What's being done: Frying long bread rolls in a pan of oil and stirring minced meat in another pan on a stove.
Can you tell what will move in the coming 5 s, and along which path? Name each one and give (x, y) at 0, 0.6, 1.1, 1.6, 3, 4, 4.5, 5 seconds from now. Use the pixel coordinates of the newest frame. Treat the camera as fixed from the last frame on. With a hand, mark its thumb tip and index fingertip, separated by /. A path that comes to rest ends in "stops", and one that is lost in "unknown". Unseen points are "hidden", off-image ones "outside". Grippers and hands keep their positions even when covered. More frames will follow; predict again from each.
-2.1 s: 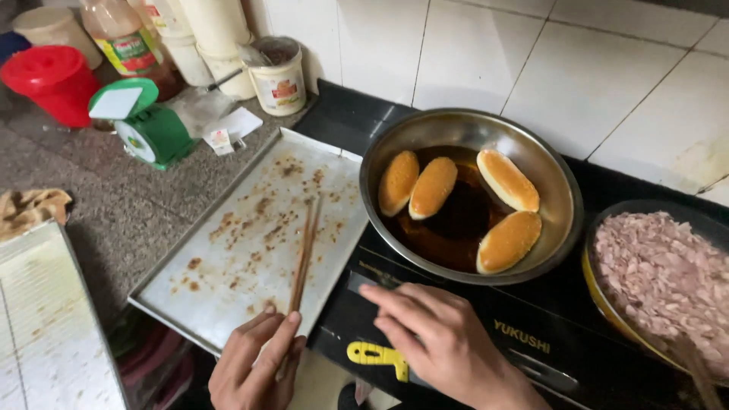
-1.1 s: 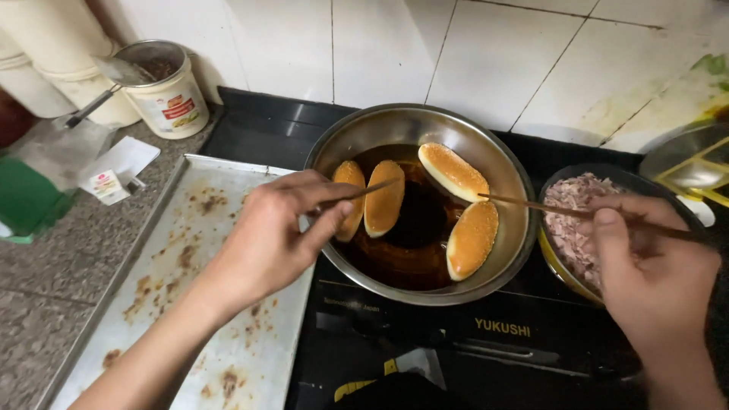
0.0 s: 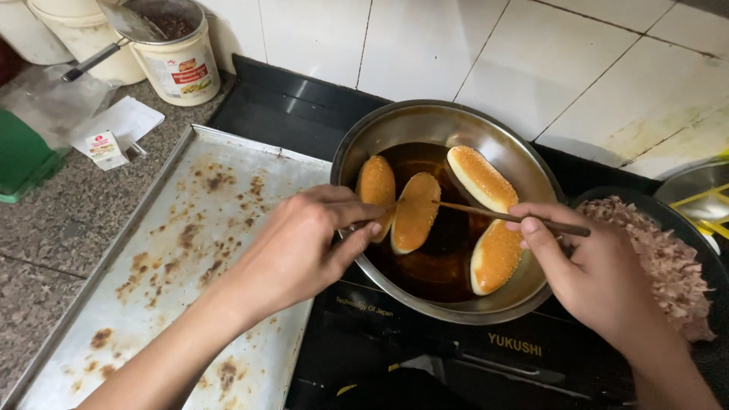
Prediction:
wooden chopstick: (378, 211) (370, 218) (381, 209) (381, 200) (465, 201) (463, 201) (451, 173) (467, 170)
wooden chopstick: (513, 219) (518, 218) (514, 221) (514, 219) (612, 260) (617, 253) (558, 169) (539, 176)
long golden bread roll: (416, 212) (420, 211) (424, 216) (428, 215) hidden (415, 194) stops
left hand: (380, 229)/(387, 219) (377, 229)/(388, 216) (393, 219)/(397, 213) (395, 209)/(403, 208) (472, 215)/(464, 229) (475, 213)/(458, 230) (463, 184)/(461, 180) (469, 179)/(456, 187)
right hand: (526, 229)/(509, 213) (531, 229)/(514, 215) (528, 224)/(512, 218) (525, 215)/(507, 219) (642, 254)/(618, 256) (641, 242)/(616, 241) (574, 170)/(559, 168) (556, 171)/(541, 178)

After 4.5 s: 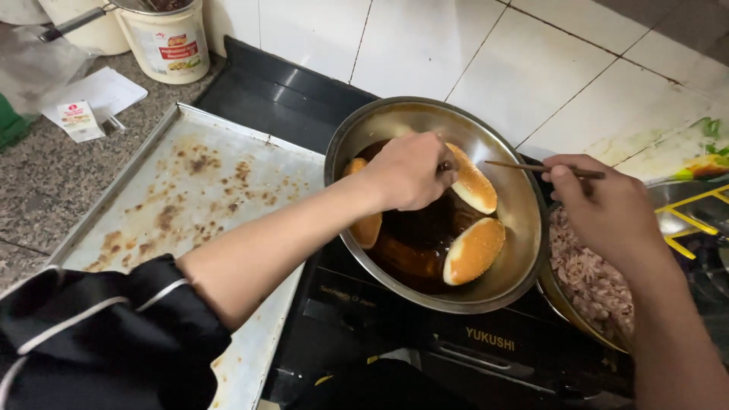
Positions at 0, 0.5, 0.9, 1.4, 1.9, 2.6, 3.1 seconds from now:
wooden chopstick: (445, 166) (459, 165) (459, 148) (442, 147) (507, 45) (462, 158) (435, 229)
wooden chopstick: (544, 169) (527, 174) (527, 174) (531, 173) (602, 158) (553, 185) (520, 204)
left hand: (458, 176)/(454, 174) (461, 174)/(448, 181) (467, 157)/(463, 164) (457, 157)/(465, 156) (492, 91)/(512, 72) (451, 210)/(459, 185) (382, 314)/(392, 281)
right hand: (560, 169)/(545, 168) (543, 169)/(528, 177) (541, 166)/(528, 174) (548, 170)/(532, 175) (629, 176)/(606, 153) (595, 238)/(572, 218) (539, 299)/(529, 258)

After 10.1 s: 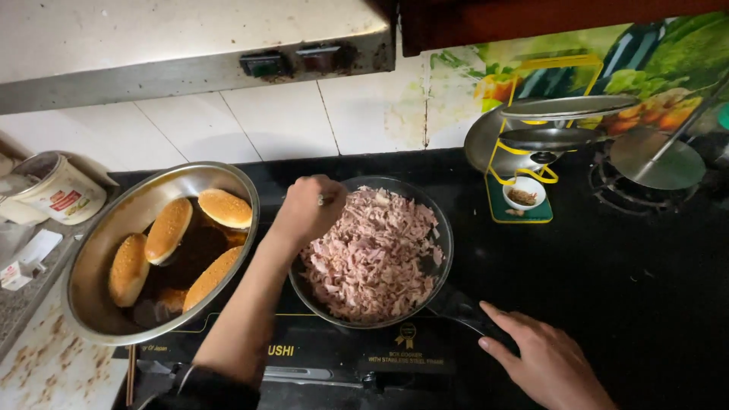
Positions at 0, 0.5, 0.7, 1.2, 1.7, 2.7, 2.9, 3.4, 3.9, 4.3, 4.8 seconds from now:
wooden spatula: (325, 200) (385, 255) (387, 240) (374, 249) (349, 258) (347, 298) (360, 332) (305, 226) (330, 313) (337, 266) (368, 293)
left hand: (346, 193)/(350, 209) (404, 258)/(407, 273) (397, 238)/(407, 248) (394, 246)/(396, 253) (369, 246)/(373, 254) (369, 287)/(363, 304) (381, 317)/(382, 330) (323, 216)/(327, 228) (351, 299)/(350, 315) (345, 255)/(351, 266) (375, 271)/(381, 283)

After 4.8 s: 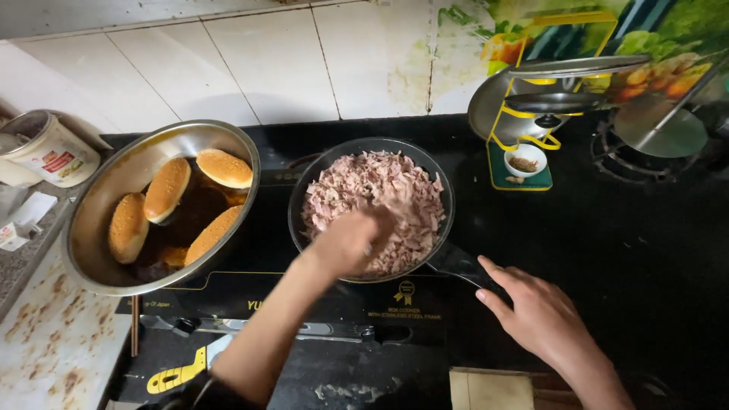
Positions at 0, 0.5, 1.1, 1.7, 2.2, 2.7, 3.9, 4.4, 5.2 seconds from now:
wooden spatula: (374, 243) (362, 237) (345, 236) (317, 247) (343, 248) (341, 216) (375, 281) (336, 198) (343, 189)
left hand: (379, 226)/(385, 238) (377, 245)/(370, 261) (360, 237)/(378, 243) (345, 249)/(356, 254) (361, 235)/(358, 249) (346, 206)/(352, 216) (378, 255)/(378, 281) (341, 189)/(351, 201) (363, 178)/(361, 193)

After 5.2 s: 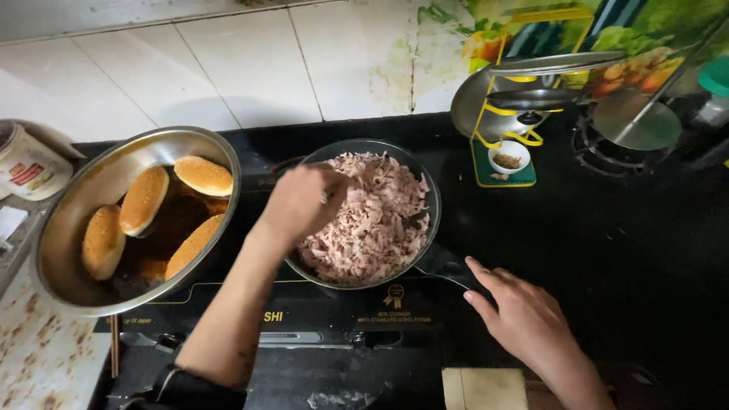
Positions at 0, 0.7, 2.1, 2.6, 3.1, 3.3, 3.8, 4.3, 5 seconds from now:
wooden spatula: (328, 195) (379, 244) (340, 225) (344, 288) (341, 245) (332, 278) (316, 232) (305, 236) (283, 205)
left hand: (349, 183)/(347, 198) (388, 235)/(392, 250) (351, 213)/(352, 222) (353, 276)/(351, 293) (359, 249)/(366, 254) (357, 282)/(367, 285) (334, 236)/(335, 252) (324, 237)/(305, 261) (295, 206)/(299, 221)

